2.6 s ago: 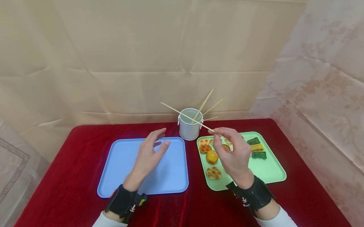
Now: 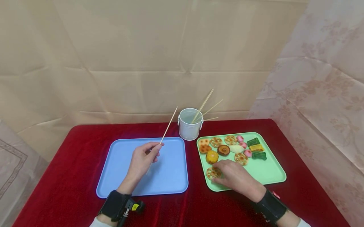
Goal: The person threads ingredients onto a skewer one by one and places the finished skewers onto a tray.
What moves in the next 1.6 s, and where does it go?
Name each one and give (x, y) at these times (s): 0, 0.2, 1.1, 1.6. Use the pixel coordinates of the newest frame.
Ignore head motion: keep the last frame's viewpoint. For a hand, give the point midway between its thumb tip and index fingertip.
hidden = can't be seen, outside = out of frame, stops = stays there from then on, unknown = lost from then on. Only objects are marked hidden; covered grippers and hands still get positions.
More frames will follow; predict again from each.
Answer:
bamboo skewer: (164, 135) (165, 135) (170, 140) (174, 144)
large lotus root slice: (213, 173) (213, 173) (216, 147) (214, 138)
left hand: (163, 146) (163, 147) (162, 151) (165, 154)
right hand: (213, 174) (213, 174) (212, 147) (214, 136)

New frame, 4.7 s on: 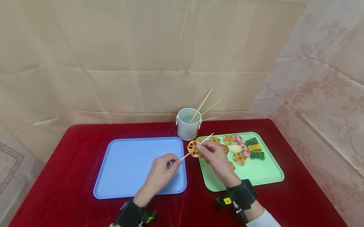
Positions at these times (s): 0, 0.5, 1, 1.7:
bamboo skewer: (188, 154) (190, 152) (189, 152) (180, 148)
large lotus root slice: (195, 149) (189, 153) (188, 154) (178, 151)
left hand: (181, 163) (184, 161) (183, 161) (174, 158)
right hand: (197, 146) (191, 150) (192, 149) (211, 147)

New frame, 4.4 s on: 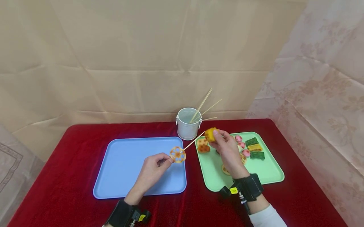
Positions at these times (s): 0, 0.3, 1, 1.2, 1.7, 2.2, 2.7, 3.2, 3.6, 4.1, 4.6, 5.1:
large lotus root slice: (178, 154) (179, 158) (181, 158) (181, 158) (181, 159) (181, 158) (181, 159) (180, 159) (178, 159) (175, 157) (172, 156) (171, 157)
yellow corn piece: (211, 134) (212, 133) (210, 136) (207, 139) (198, 146) (193, 149) (192, 150) (192, 150) (190, 151) (187, 148) (183, 147) (181, 147)
left hand: (173, 162) (174, 165) (175, 165) (175, 165) (176, 165) (176, 165) (175, 164) (174, 164) (173, 165) (170, 163) (166, 163) (165, 163)
right hand: (215, 131) (216, 130) (211, 132) (208, 134) (199, 141) (195, 144) (194, 145) (193, 146) (191, 147) (201, 141) (206, 144) (205, 150)

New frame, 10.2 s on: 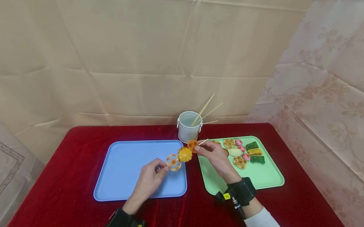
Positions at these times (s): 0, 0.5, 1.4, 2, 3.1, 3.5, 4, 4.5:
small pale spotted vegetable slice: (202, 147) (202, 147) (202, 147) (201, 147) (205, 144) (206, 140) (208, 137) (207, 135)
right hand: (195, 146) (201, 142) (204, 144) (205, 147) (207, 145) (208, 141) (209, 138) (209, 136)

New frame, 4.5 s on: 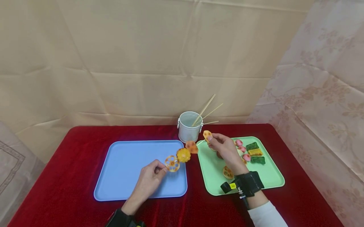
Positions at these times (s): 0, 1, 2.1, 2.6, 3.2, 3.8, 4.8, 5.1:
bamboo skewer: (179, 159) (179, 158) (178, 158) (178, 159) (178, 160) (173, 161) (130, 159) (120, 161)
large lotus root slice: (172, 163) (172, 163) (171, 163) (171, 165) (170, 166) (166, 168) (126, 167) (117, 168)
yellow corn piece: (183, 155) (183, 155) (182, 155) (182, 157) (181, 157) (176, 157) (132, 154) (122, 155)
small orange-brown vegetable slice: (192, 148) (192, 148) (191, 148) (190, 149) (189, 149) (183, 148) (136, 143) (126, 145)
small pale spotted vegetable slice: (208, 136) (204, 138) (197, 141) (196, 142) (194, 142) (190, 142) (140, 137) (130, 139)
left hand: (167, 170) (167, 169) (165, 168) (165, 170) (165, 173) (162, 176) (122, 177) (113, 180)
right hand: (209, 136) (205, 139) (201, 142) stops

